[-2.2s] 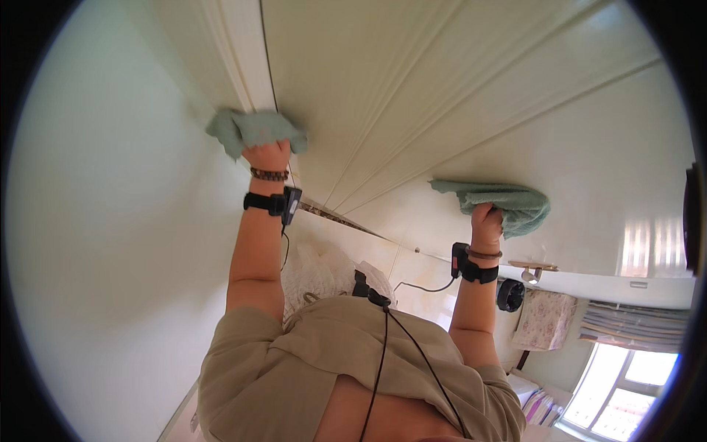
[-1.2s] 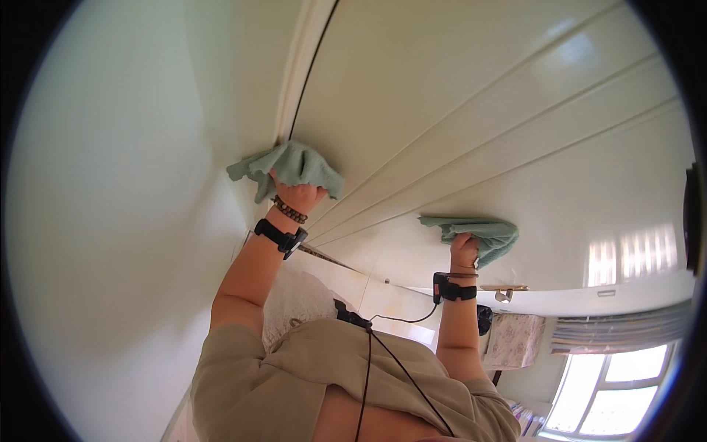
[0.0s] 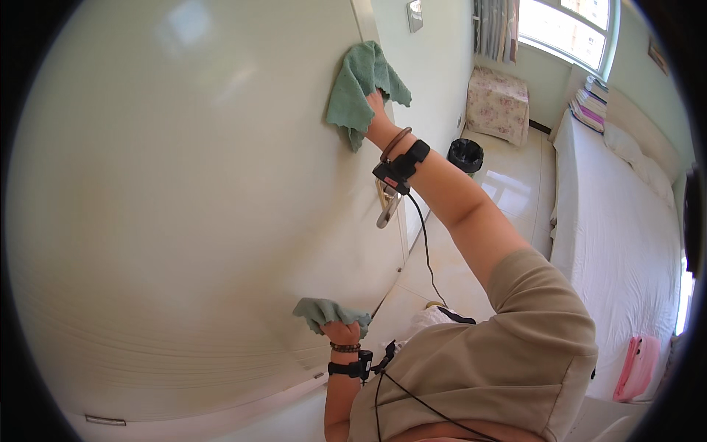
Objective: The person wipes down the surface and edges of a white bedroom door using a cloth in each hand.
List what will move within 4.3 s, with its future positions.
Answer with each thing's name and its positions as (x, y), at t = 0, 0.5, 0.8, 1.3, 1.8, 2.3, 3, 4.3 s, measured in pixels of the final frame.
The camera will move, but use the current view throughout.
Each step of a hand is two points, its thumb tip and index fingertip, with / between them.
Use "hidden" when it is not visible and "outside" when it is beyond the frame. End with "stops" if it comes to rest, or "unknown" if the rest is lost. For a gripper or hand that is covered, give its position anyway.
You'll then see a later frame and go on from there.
green cleaning cloth: (329, 314) (376, 231) (382, 222) (372, 226) (370, 237) (351, 214) (334, 52) (317, 87)
green cleaning cloth: (360, 88) (344, 67) (376, 116) (323, 35) (331, 98) (358, 128) (355, 64) (387, 108)
white door with metal handle: (210, 204) (218, 169) (215, 154) (196, 189) (178, 194) (234, 156) (260, 75) (254, 98)
left hand: (345, 307)/(338, 303) (391, 232)/(383, 224) (394, 220)/(386, 214) (379, 216)/(378, 225) (373, 230)/(373, 239) (345, 212)/(343, 214) (322, 40)/(322, 47) (324, 83)/(309, 82)
right hand: (342, 110)/(340, 94) (337, 97)/(330, 86) (363, 125)/(355, 102) (327, 60)/(325, 58) (340, 126)/(322, 98) (340, 145)/(323, 124) (334, 79)/(318, 66) (371, 126)/(352, 109)

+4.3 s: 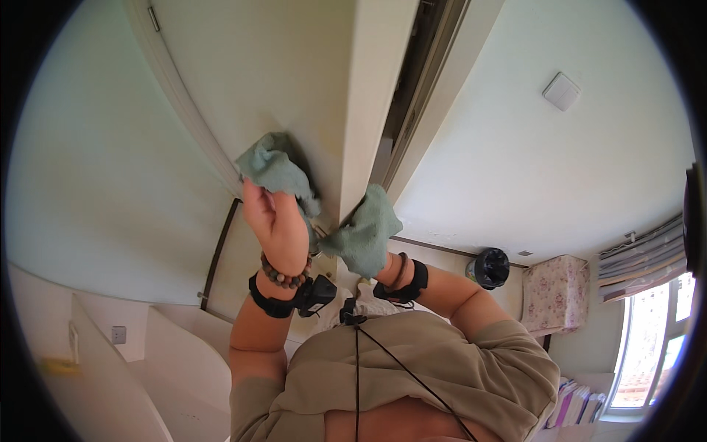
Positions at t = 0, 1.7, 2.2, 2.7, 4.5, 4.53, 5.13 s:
green cleaning cloth: (277, 170) (210, 347) (216, 358) (215, 352) (214, 355) (212, 354) (203, 356)
green cleaning cloth: (366, 232) outside hidden hidden (214, 110) (212, 110) hidden
white door with metal handle: (282, 94) (86, 167) (88, 204) (72, 223) (67, 178) (63, 179) (107, 194)
left hand: (286, 174)/(289, 152) (175, 392)/(153, 386) (177, 394)/(161, 382) (174, 383)/(169, 373) (178, 390)/(161, 376) (177, 388)/(162, 375) (186, 401)/(160, 359)
right hand: (330, 224)/(342, 195) outside unknown

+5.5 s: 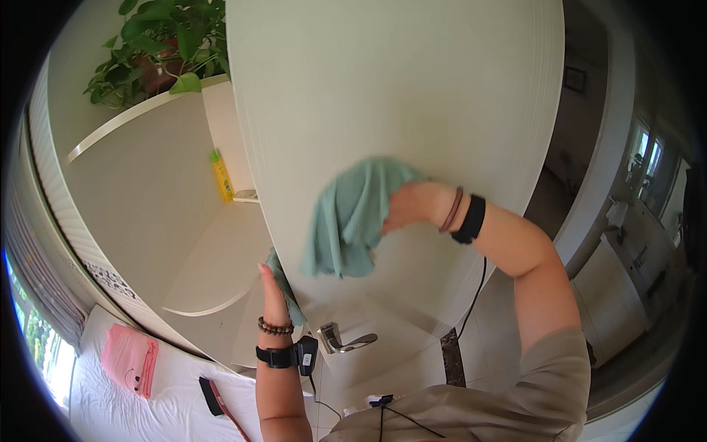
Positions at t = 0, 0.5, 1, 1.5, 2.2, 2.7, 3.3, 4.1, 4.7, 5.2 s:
green cleaning cloth: (284, 287) (310, 293) (299, 297) (298, 300) (283, 299) (278, 302) (280, 304) (299, 300) (311, 303) (312, 293)
green cleaning cloth: (351, 213) (403, 258) (459, 202) (527, 96) (495, 238) (510, 222) (495, 228) (468, 237) (361, 282) (351, 303)
white door with metal handle: (387, 155) (395, 166) (386, 167) (381, 174) (388, 201) (392, 211) (388, 223) (373, 261) (398, 241) (392, 236)
left hand: (260, 263)/(291, 249) (284, 258)/(290, 250) (267, 264)/(274, 250) (258, 269)/(260, 255) (250, 267)/(246, 258) (246, 267)/(236, 262) (251, 269)/(240, 261) (260, 265)/(252, 252) (286, 251)/(294, 250) (298, 248)/(302, 240)
right hand: (379, 220)/(382, 208) (418, 250)/(409, 234) (445, 222)/(450, 205) (523, 66)/(531, 58) (486, 234)/(488, 230) (502, 219)/(503, 213) (542, 102)/(541, 101) (452, 242)/(445, 235) (353, 297)/(347, 285) (345, 330)/(332, 309)

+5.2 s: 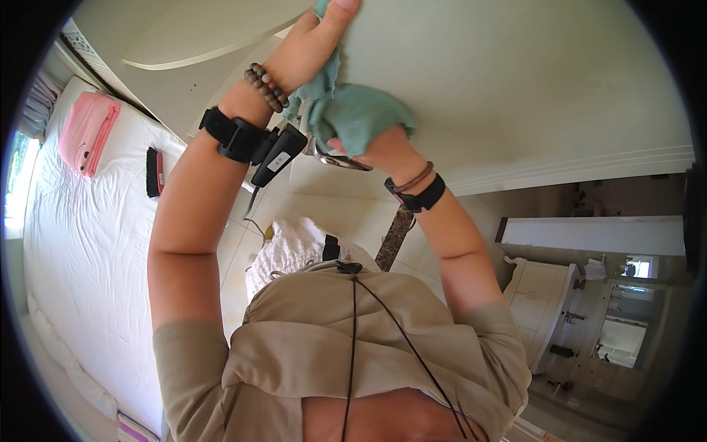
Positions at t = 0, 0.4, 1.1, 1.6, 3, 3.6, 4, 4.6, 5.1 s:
green cleaning cloth: (321, 73) (342, 62) (333, 79) (317, 70) (279, 81) (289, 73) (298, 76) (326, 51) (335, 75)
green cleaning cloth: (359, 115) (450, 154) (496, 123) (358, 105) (624, 140) (499, 182) (573, 174) (649, 134) hidden
white door with metal handle: (492, 77) (504, 64) (471, 72) (463, 58) (478, 48) (495, 40) (494, 30) outside outside
left hand: outside (333, 4)/(339, 18) (314, 2)/(320, 6) (324, 8)/(323, 19) (262, 5)/(250, 11) outside outside outside (314, 11)/(327, 4)
right hand: (331, 145)/(330, 109) (443, 151)/(447, 137) (451, 113)/(458, 108) (371, 132)/(367, 106) (645, 138)/(639, 136) (505, 177)/(500, 173) (566, 172)/(576, 177) (626, 113)/(640, 112) unknown

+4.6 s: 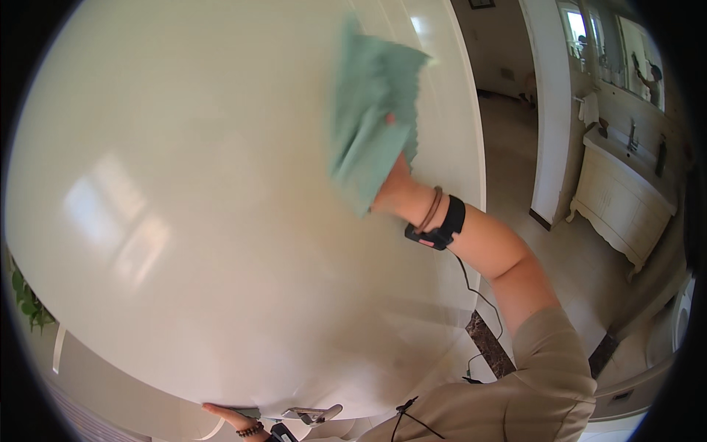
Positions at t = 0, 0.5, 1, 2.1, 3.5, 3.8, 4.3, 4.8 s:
green cleaning cloth: (244, 412) (262, 414) (259, 409) (248, 414) (238, 397) (265, 406) (254, 417) (244, 415)
green cleaning cloth: (376, 110) (314, 23) (92, 151) (205, 386) (323, 352) (301, 195) (382, 118) (475, 238)
white door with metal handle: (260, 215) (241, 237) (233, 259) (210, 264) (262, 285) (275, 272) (292, 280) (320, 283)
left hand: (200, 405)/(206, 383) (218, 407)/(223, 384) (224, 400)/(241, 393) (241, 392)/(242, 373) (243, 391)/(237, 381) (232, 393)/(236, 384) (213, 412)/(217, 396) (204, 414)/(208, 400)
right hand: (344, 170)/(343, 133) (273, 68)/(278, 44) (96, 184)/(112, 155) (220, 396)/(217, 390) (341, 361)/(346, 337) (317, 228)/(313, 193) (361, 77)/(359, 56) (464, 228)/(458, 230)

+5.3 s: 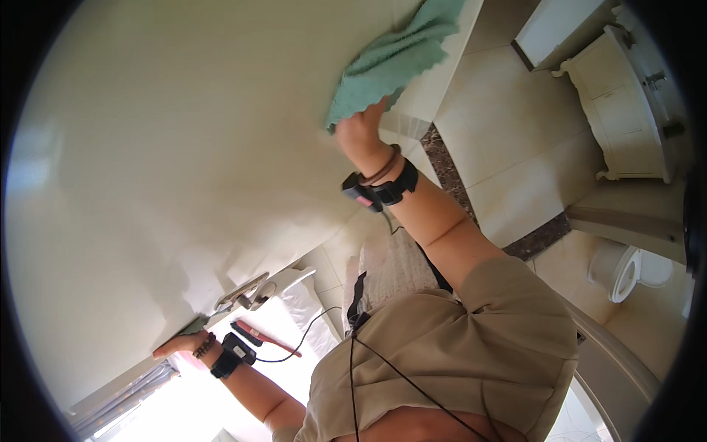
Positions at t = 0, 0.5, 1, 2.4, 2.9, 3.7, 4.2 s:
green cleaning cloth: (193, 326) (192, 324) (191, 317) (195, 313) (196, 305) stops
green cleaning cloth: (392, 64) (357, 117) (320, 155) (253, 277) (226, 279) (224, 263) (224, 262)
white door with metal handle: (199, 144) (193, 162) (181, 174) (177, 213) (187, 206) (188, 195) (192, 201)
left hand: (152, 358)/(146, 320) (151, 356)/(141, 316) (152, 350)/(142, 305) (150, 339)/(146, 299) (154, 317)/(157, 282) (154, 314)/(164, 272) (154, 309)/(165, 271)
right hand: (351, 91)/(360, 70) (301, 147)/(315, 120) (289, 184)/(280, 159) (268, 270)/(263, 264) (252, 280)/(252, 275) (253, 267)/(252, 261) (248, 274)/(250, 268)

